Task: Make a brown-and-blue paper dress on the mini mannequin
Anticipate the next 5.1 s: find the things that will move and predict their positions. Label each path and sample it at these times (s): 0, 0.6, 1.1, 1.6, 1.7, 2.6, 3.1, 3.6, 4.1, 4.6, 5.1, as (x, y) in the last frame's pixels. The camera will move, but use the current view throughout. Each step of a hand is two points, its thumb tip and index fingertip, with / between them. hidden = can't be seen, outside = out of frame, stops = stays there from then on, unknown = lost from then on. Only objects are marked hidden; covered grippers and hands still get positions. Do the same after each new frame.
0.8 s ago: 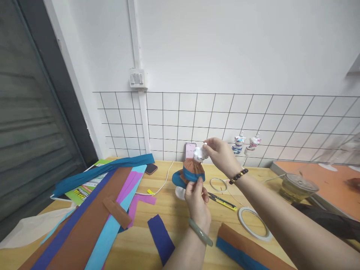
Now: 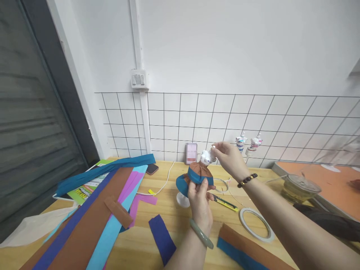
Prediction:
mini mannequin in brown-and-blue paper skirt: (197, 177) (200, 178) (206, 171) (201, 167) (198, 167) (198, 169) (204, 160) (214, 155) (212, 155) (199, 158) (203, 158)
left hand: (207, 178)/(203, 174) (205, 176)/(203, 179) (211, 185)/(208, 182) (193, 177)/(194, 177) (191, 175)/(192, 176) (189, 170)/(186, 171) (179, 172)/(178, 173) (178, 176)/(176, 175) (182, 178)/(180, 177) (187, 169)/(186, 170) (183, 171)/(185, 171)
right hand: (211, 146)/(211, 148) (212, 149)/(212, 150) (211, 143)/(210, 142) (205, 143)/(203, 142) (204, 144)/(202, 142) (203, 147)/(202, 146) (212, 137)/(212, 137) (217, 136)/(218, 133) (216, 134)/(218, 133) (204, 132)/(204, 132) (209, 132)/(208, 132)

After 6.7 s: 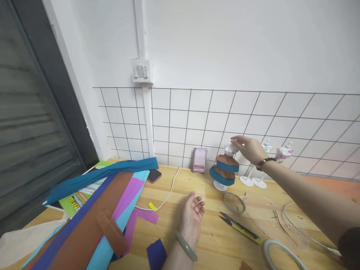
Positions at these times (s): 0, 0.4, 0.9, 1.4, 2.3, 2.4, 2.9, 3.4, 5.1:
mini mannequin in brown-and-blue paper skirt: (226, 167) (208, 176) (206, 178) (227, 167) (227, 171) (228, 171) (227, 164) (226, 162) (233, 162)
left hand: (196, 194)/(195, 194) (219, 195)/(215, 193) (218, 194)/(214, 196) (226, 207)/(223, 205) (217, 175)/(216, 175) (216, 174)/(214, 173) (199, 183)/(198, 181) (183, 202)/(183, 197) unknown
right hand: (232, 141)/(232, 140) (219, 146)/(217, 147) (219, 148)/(216, 150) (234, 144)/(234, 142) (234, 146)/(230, 147) (235, 146)/(232, 147) (235, 143)/(235, 139) (235, 144)/(236, 139) unknown

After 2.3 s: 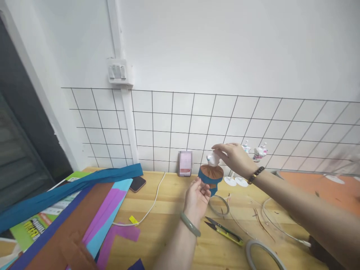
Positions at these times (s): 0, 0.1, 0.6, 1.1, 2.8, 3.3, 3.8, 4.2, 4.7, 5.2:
mini mannequin in brown-and-blue paper skirt: (210, 175) (211, 174) (212, 167) (211, 165) (215, 166) stops
brown-and-blue paper strip: (236, 269) (236, 269) (236, 269) (236, 269) (236, 269) (236, 269) outside outside outside outside
left hand: (201, 180)/(200, 180) (200, 179)/(198, 178) (183, 190)/(182, 188) (166, 213)/(166, 207) unknown
right hand: (215, 150)/(212, 151) (217, 150)/(214, 150) (218, 146)/(218, 141) (218, 146)/(219, 141) unknown

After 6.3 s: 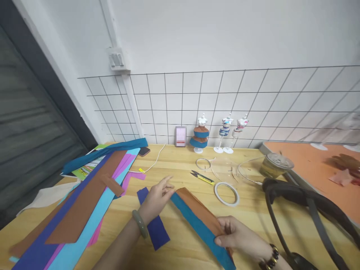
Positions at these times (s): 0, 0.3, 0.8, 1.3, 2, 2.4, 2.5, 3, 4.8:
brown-and-blue paper strip: (201, 221) (193, 209) (185, 210) (177, 204) (183, 203) (181, 202) (182, 202) (186, 209) (197, 224)
left hand: (174, 189)/(174, 178) (177, 193)/(184, 205) (184, 196)/(186, 198) (172, 189)/(174, 191) (187, 215)/(180, 190) (187, 216)/(179, 189) (187, 217)/(180, 189) (190, 221)/(186, 202) (168, 205)/(170, 201)
right hand: (215, 247)/(211, 241) (198, 221)/(193, 215) (193, 227)/(195, 231) (195, 227)/(195, 223) (196, 224)/(196, 226) (198, 224)/(197, 222) (199, 220)/(196, 217) (196, 221)/(193, 208) (214, 221)/(214, 218)

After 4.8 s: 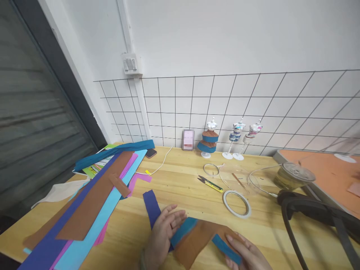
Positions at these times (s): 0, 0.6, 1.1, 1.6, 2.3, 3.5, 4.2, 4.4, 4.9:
brown-and-blue paper strip: (206, 234) (208, 228) (183, 221) (168, 221) (172, 236) (180, 243) (183, 249) (184, 251) (184, 254)
yellow-and-black thread snips: (210, 184) (210, 184) (210, 184) (206, 184) (202, 215) (206, 224) (204, 227) stops
left hand: (175, 210)/(177, 206) (192, 228)/(191, 227) (179, 190)/(179, 185) (179, 196)/(179, 197) (193, 214)/(181, 221) (200, 225)/(192, 233) (201, 230)/(189, 235) (201, 233)/(191, 237) (202, 236)/(190, 239)
right hand: (224, 233)/(224, 229) (219, 234)/(220, 231) (201, 245)/(197, 237) (201, 185)/(201, 180) (206, 213)/(198, 227) (205, 222)/(209, 242) (205, 225)/(195, 232) (204, 228)/(195, 235) (204, 227)/(193, 237)

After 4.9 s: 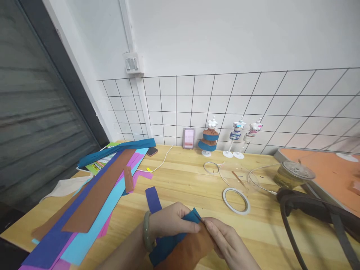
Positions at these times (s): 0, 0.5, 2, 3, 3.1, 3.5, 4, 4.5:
brown-and-blue paper strip: (183, 245) (184, 246) (190, 221) (203, 220) (203, 212) (197, 200) stops
yellow-and-black thread snips: (202, 221) (202, 220) (232, 218) stops
left hand: (201, 229)/(189, 232) (204, 233)/(187, 232) (172, 190)/(172, 187) (182, 205)/(182, 197) (183, 199)/(182, 192) (181, 188)/(179, 187) (177, 187)/(176, 188) (177, 188)/(177, 190)
right hand: (203, 221)/(192, 230) (203, 220)/(190, 228) (207, 223)/(206, 229) (220, 210)/(221, 218) (221, 201)/(222, 209) (214, 194)/(214, 198) (219, 194)/(217, 196) (222, 194)/(220, 195)

